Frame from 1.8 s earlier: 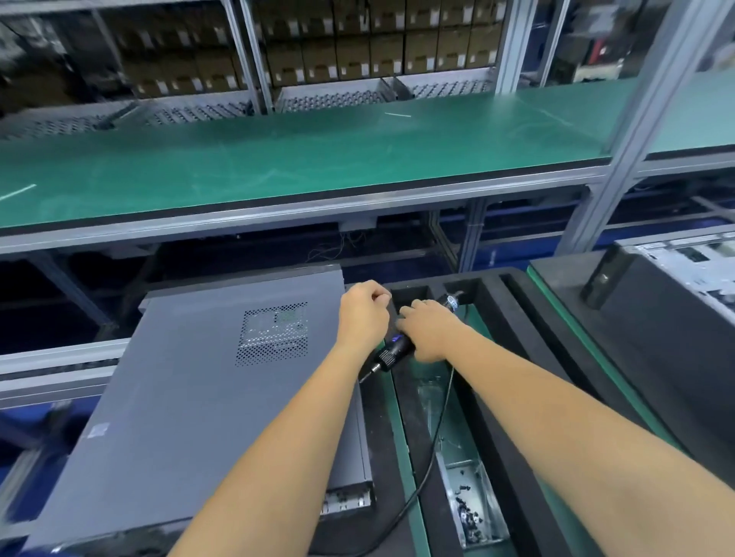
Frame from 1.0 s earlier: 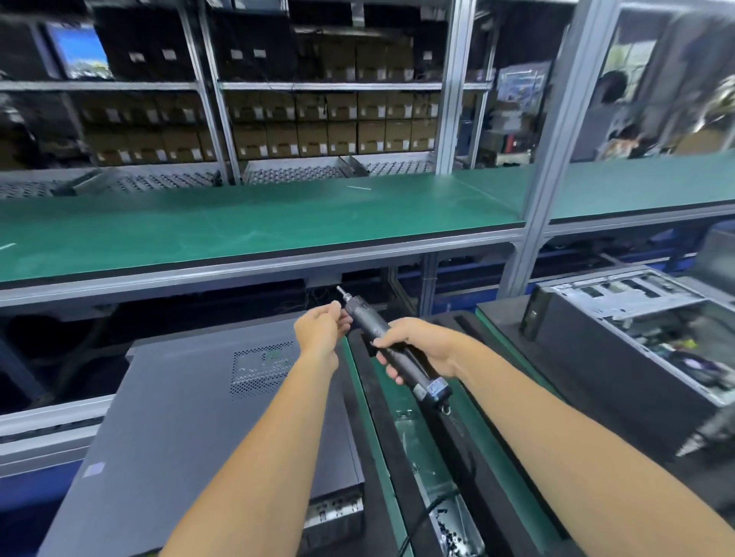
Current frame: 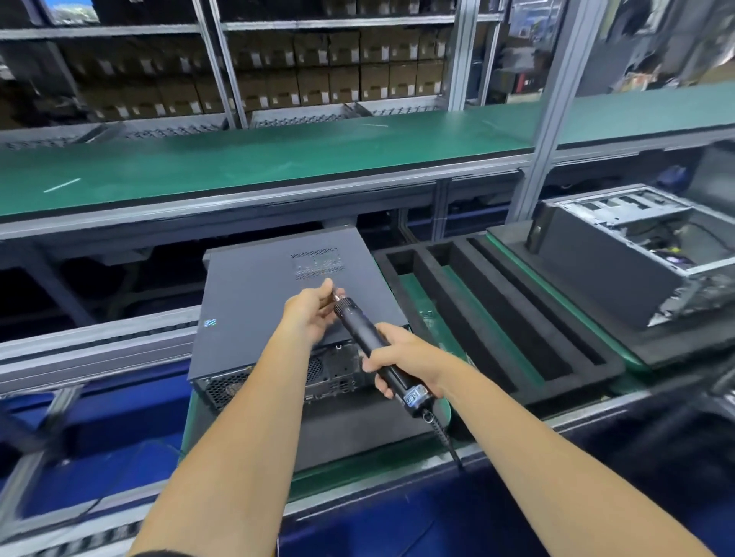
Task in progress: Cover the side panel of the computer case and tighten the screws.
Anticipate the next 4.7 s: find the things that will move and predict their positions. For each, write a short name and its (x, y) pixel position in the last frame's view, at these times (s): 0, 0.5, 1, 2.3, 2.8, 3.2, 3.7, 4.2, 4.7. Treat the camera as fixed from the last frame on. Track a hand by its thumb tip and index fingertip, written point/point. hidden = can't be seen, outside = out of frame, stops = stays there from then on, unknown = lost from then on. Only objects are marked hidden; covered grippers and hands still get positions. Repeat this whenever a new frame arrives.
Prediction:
black corded electric screwdriver: (380, 354) (390, 409) (433, 444) (444, 415) (443, 416) (437, 414) (437, 414) (439, 413) (445, 417)
left hand: (334, 282)/(332, 287) (353, 321)/(353, 324) (393, 357)/(396, 358) (397, 337)/(407, 338) (398, 338)/(408, 340) (394, 345)/(399, 343) (396, 336)/(397, 343) stops
right hand: (363, 366)/(365, 346) (368, 422)/(372, 391) (416, 464)/(415, 425) (431, 434)/(422, 392) (430, 433)/(422, 395) (424, 422)/(418, 396) (418, 421)/(418, 393) (418, 421)/(420, 398) (428, 428)/(427, 402)

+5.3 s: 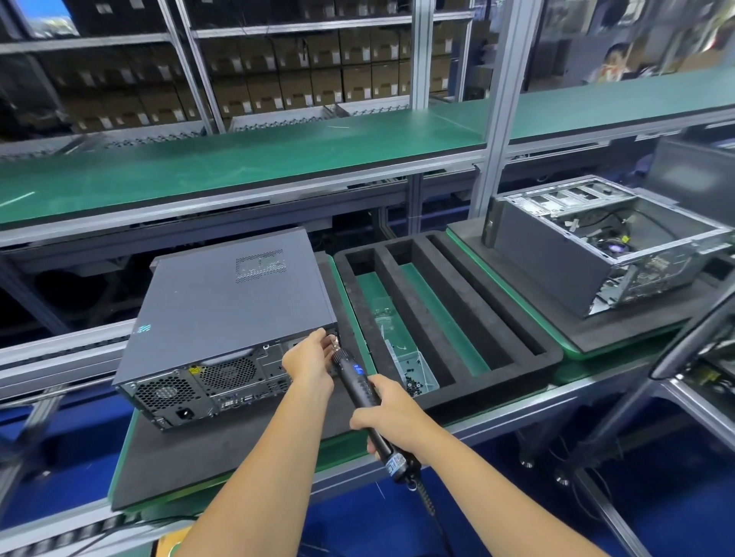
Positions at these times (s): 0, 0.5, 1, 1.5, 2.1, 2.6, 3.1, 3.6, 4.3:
black corded electric screwdriver: (370, 409) (370, 409) (370, 410) (371, 406) (372, 407) (372, 407) (377, 403) (378, 400) (417, 351)
left hand: (326, 333)/(325, 335) (326, 332)/(326, 336) (324, 335)/(324, 336) (327, 330)/(324, 336) (326, 334)/(326, 340) (328, 339)/(326, 337) (325, 335)/(328, 332) (328, 338)/(331, 335) (379, 307)/(377, 314)
right hand: (351, 421)/(353, 392) (352, 418)/(355, 389) (350, 420)/(352, 389) (351, 416)/(353, 387) (352, 416)/(355, 383) (353, 416)/(357, 385) (359, 413)/(360, 385) (358, 407)/(360, 377) (403, 357)/(401, 341)

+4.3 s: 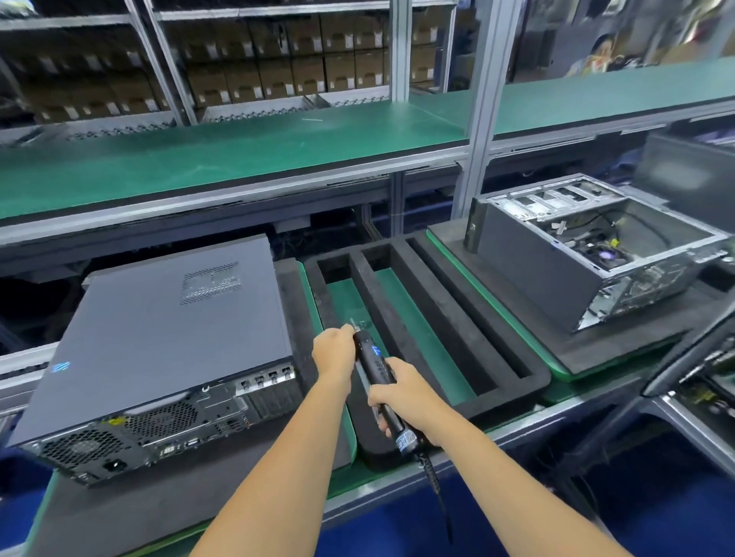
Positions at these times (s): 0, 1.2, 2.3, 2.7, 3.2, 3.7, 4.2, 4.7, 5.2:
black corded electric screwdriver: (386, 388) (425, 362) (414, 347) (375, 336) (346, 366) (322, 476) (313, 477) (307, 470) (303, 470)
left hand: (346, 333)/(342, 342) (384, 374)/(387, 373) (361, 307)/(369, 304) (324, 276)/(332, 279) (292, 288)/(295, 296) (269, 368)/(277, 376) (278, 376)/(285, 377) (278, 371)/(286, 373) (276, 370)/(285, 372)
right hand: (370, 397)/(369, 375) (414, 369)/(413, 360) (403, 354)/(398, 342) (361, 344)/(357, 328) (333, 379)/(331, 358) (299, 499)/(298, 463) (290, 494)/(293, 461) (285, 491)/(288, 454) (280, 488)/(284, 451)

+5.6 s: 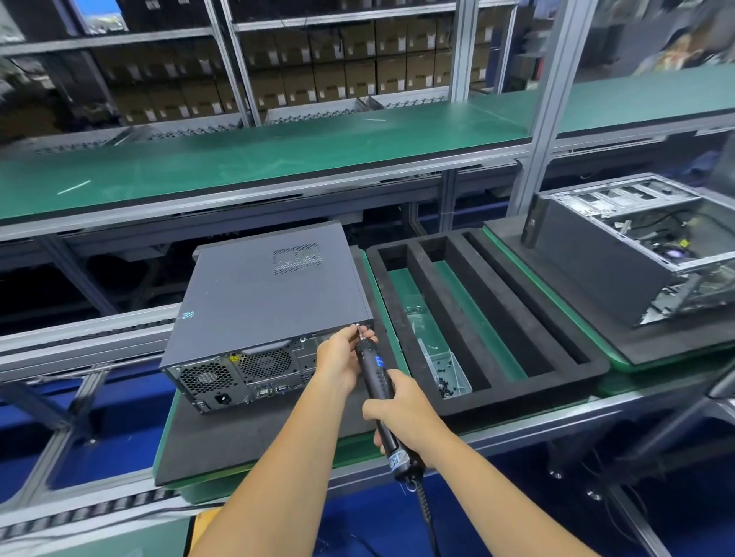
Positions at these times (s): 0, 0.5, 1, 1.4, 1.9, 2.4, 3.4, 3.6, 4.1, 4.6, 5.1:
black corded electric screwdriver: (382, 404) (388, 402) (391, 411) (432, 367) (486, 335) (470, 334) stops
left hand: (360, 330)/(366, 331) (363, 331)/(364, 331) (361, 333)/(372, 332) (394, 289)/(408, 294) (446, 334)/(454, 337) (445, 359)/(441, 360) (440, 347)/(442, 346) (442, 361)/(450, 363) (440, 370)/(444, 371) (445, 364)/(449, 365) (446, 344)/(448, 349)
right hand: (364, 413)/(370, 391) (368, 407)/(373, 389) (370, 417)/(376, 396) (410, 371)/(414, 351) (474, 341)/(477, 323) (462, 340)/(459, 328) (467, 335)/(462, 328) (465, 337)/(462, 324) (466, 335)/(463, 323) stops

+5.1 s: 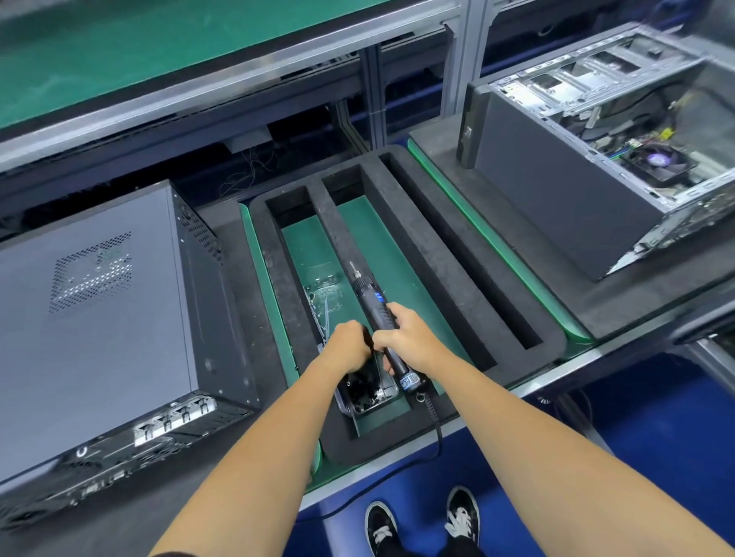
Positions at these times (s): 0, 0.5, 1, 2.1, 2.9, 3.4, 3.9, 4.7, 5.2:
left hand: (359, 344)/(363, 349) (359, 374)/(365, 368) (361, 378)/(376, 360) (359, 380)/(369, 374) (365, 378)/(376, 366) (366, 364)/(382, 369) (357, 376)/(365, 370) (367, 382)/(372, 382) (376, 387)/(375, 390)

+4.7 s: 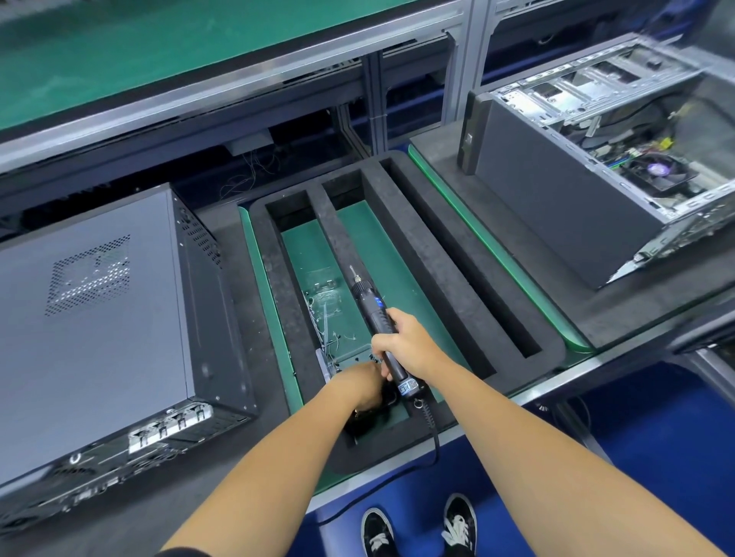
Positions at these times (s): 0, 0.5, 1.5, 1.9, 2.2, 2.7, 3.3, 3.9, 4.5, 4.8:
left hand: (365, 388)/(370, 388) (374, 394)/(373, 397) (358, 378)/(363, 371) (355, 365)/(361, 363) (351, 352)/(356, 353) (357, 361)/(362, 357) (364, 379)/(369, 369) (354, 370)/(368, 363) (356, 332)/(359, 339) (312, 275)/(316, 273)

